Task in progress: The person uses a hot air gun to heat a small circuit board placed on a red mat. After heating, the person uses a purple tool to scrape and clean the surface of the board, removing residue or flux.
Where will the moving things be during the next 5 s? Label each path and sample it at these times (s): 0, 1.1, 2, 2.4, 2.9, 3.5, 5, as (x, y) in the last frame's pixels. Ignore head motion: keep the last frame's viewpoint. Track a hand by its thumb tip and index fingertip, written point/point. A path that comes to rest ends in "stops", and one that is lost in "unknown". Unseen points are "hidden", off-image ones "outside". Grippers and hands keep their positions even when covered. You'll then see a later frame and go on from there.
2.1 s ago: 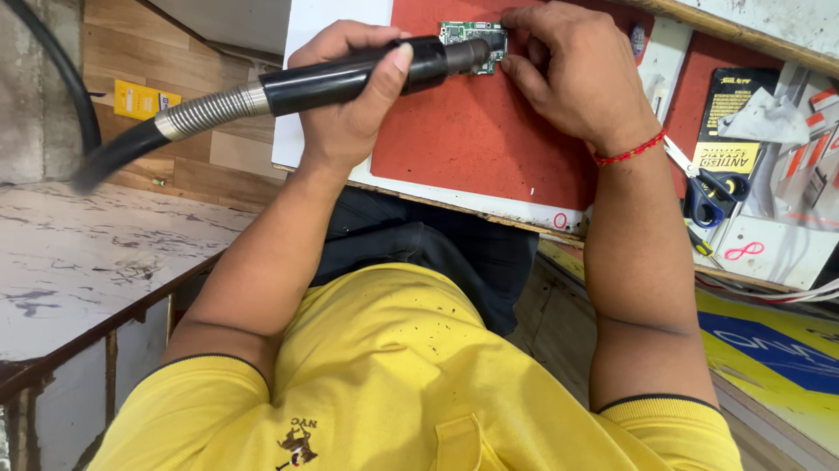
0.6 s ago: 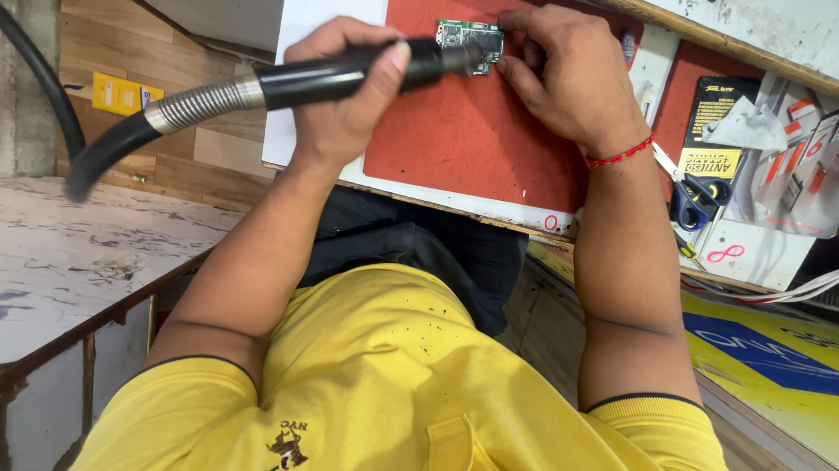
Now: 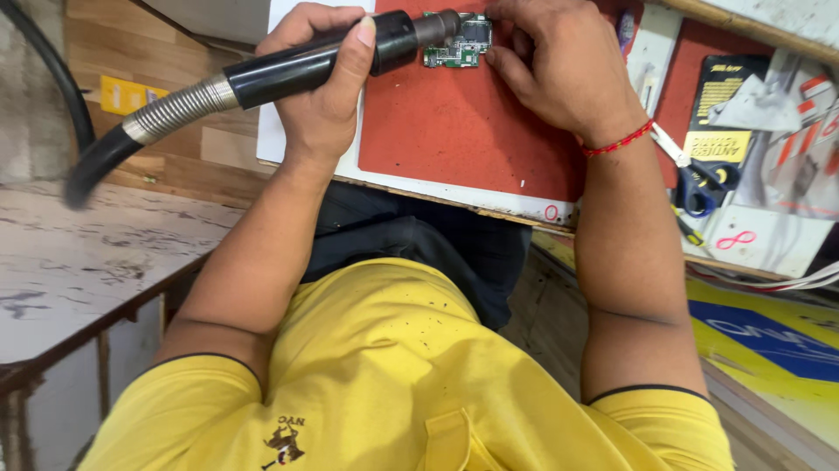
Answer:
black hot air gun with hose: (319, 62) (311, 74) (319, 75) (321, 78) (324, 69) (328, 82) (309, 79)
right hand: (502, 55)/(493, 21) (507, 51)/(507, 32) (498, 58)/(496, 22) (499, 58)/(497, 25) (508, 56)/(503, 18) (502, 53)/(500, 8) (492, 58)/(488, 15)

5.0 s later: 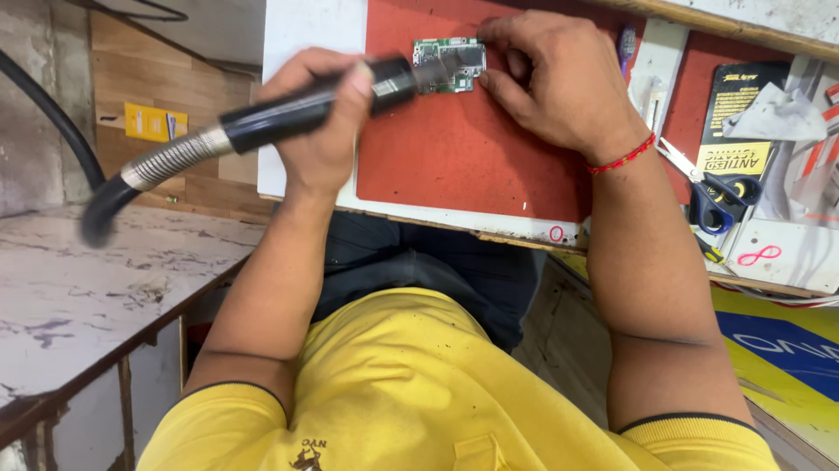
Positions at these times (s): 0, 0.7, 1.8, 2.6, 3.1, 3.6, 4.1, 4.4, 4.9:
black hot air gun with hose: (312, 107) (321, 100) (308, 98) (321, 111) (324, 107) (322, 108) (300, 91) (303, 91) (319, 98)
right hand: (492, 78)/(486, 37) (496, 77)/(493, 31) (498, 74)/(495, 34) (497, 78)/(496, 38) (498, 75)/(495, 36) (504, 73)/(500, 46) (502, 70)/(510, 56) stops

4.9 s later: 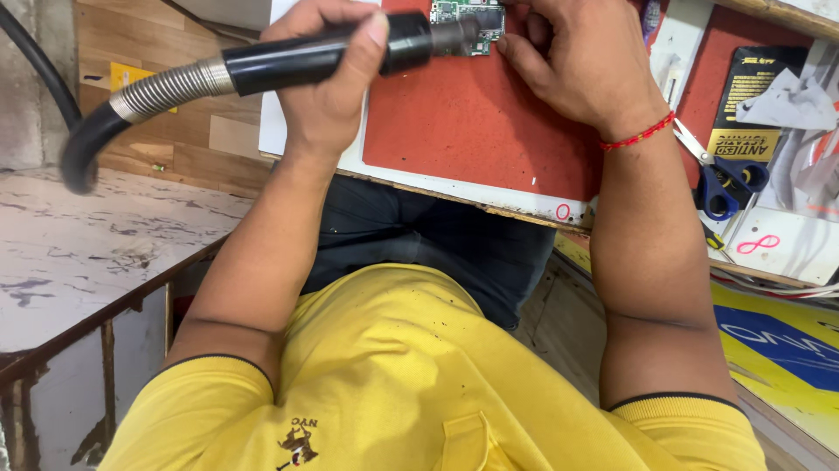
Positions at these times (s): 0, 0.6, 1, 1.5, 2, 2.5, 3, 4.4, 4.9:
right hand: (516, 38)/(521, 21) (512, 39)/(528, 28) (508, 40)/(529, 26) (509, 40)/(525, 28) (511, 43)/(508, 11) (512, 39)/(512, 6) (526, 5)/outside (507, 28)/outside (518, 14)/outside

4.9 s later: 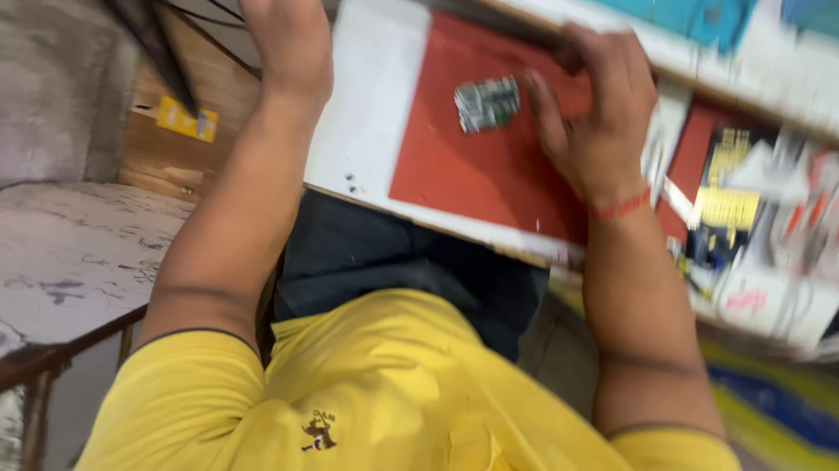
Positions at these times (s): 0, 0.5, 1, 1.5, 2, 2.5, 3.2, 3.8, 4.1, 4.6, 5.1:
small green circuit board: (486, 103) (516, 100) (506, 102) (497, 96) (501, 99) (498, 112) (493, 111) (487, 109) (488, 106) (490, 103) (461, 122)
purple cleaning brush: hidden hidden (596, 130) (506, 127) (504, 131) (530, 118) (516, 129) (510, 130) (504, 121) (485, 119) (453, 148)
blue-handled scissors: (697, 229) (708, 217) (714, 210) stops

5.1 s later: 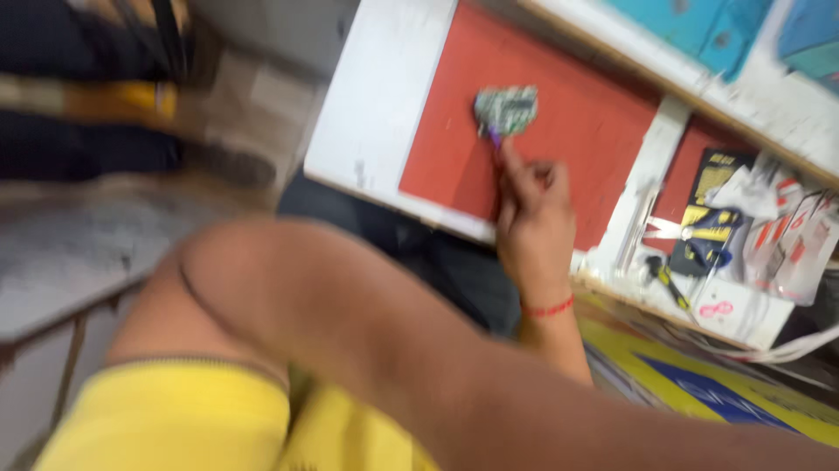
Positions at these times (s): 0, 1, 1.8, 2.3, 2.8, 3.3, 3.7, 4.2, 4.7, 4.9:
small green circuit board: (507, 110) (507, 110) (564, 104) (558, 104) (556, 107) (551, 104) (555, 96) stops
purple cleaning brush: (494, 136) (548, 127) (552, 133) (547, 134) (564, 131) (575, 123) (551, 126) (552, 119) (535, 131) (550, 126)
left hand: (591, 355)/(600, 313) (602, 360)/(609, 319) (539, 139)/(533, 112) (530, 139)/(525, 103) (526, 139)/(533, 80) (520, 132)/(534, 80) stops
right hand: (515, 175)/(511, 137) (557, 172)/(558, 134) (558, 183)/(564, 141) (558, 186)/(561, 143) (567, 189)/(564, 144) (573, 180)/(572, 134) (563, 179)/(561, 138) (568, 181)/(556, 128) (572, 177)/(564, 130) (584, 183)/(569, 131)

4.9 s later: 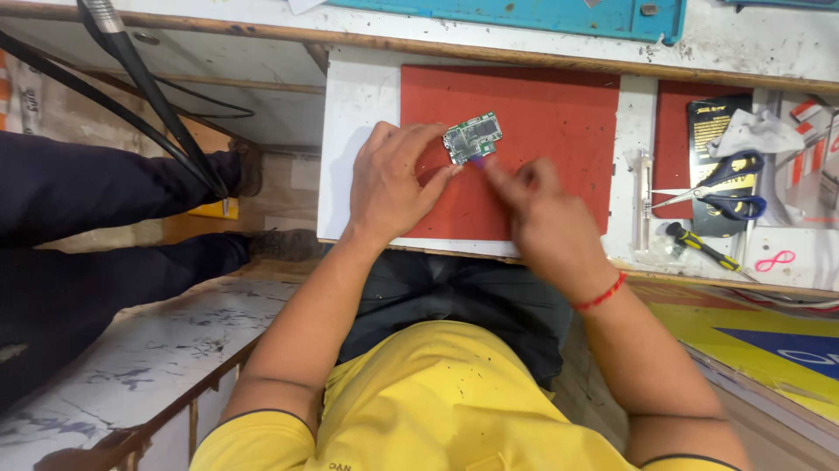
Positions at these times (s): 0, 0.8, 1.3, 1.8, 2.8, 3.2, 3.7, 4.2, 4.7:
purple cleaning brush: (478, 160) (489, 136) (476, 148) (463, 165) (477, 167) (463, 170) (490, 150) (495, 157) (481, 163)
right hand: (527, 198)/(496, 159) (506, 184)/(488, 150) (507, 193)/(484, 153) (501, 196)/(485, 162) (530, 200)/(495, 158) (523, 197)/(488, 159) (526, 197)/(494, 153) (525, 205)/(503, 158) (520, 205)/(491, 160)

